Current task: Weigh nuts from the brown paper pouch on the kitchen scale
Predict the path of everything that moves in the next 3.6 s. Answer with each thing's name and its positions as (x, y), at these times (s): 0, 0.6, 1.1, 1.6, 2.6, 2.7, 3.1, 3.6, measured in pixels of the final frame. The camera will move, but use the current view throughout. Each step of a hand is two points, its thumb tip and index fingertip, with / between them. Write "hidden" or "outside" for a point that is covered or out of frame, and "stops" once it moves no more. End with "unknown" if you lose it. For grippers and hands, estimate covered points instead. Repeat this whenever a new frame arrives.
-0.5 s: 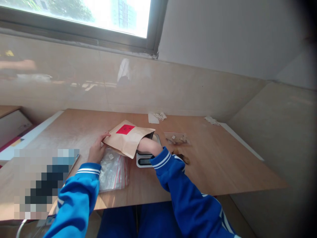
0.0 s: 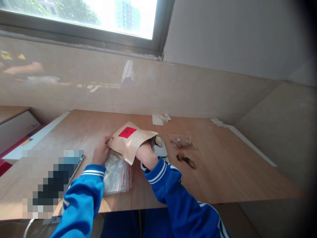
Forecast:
brown paper pouch: (130, 140) (129, 140) (121, 127) (109, 119) (112, 120) stops
brown nut piece with dark shell: hidden hidden (159, 140) (159, 151) stops
left hand: (111, 144)/(113, 138) (109, 144)/(112, 138) (109, 142)/(108, 137) (107, 138)/(104, 138) (123, 169)/(129, 157) (125, 174)/(130, 159) (124, 173)/(129, 159) (108, 149)/(98, 141)

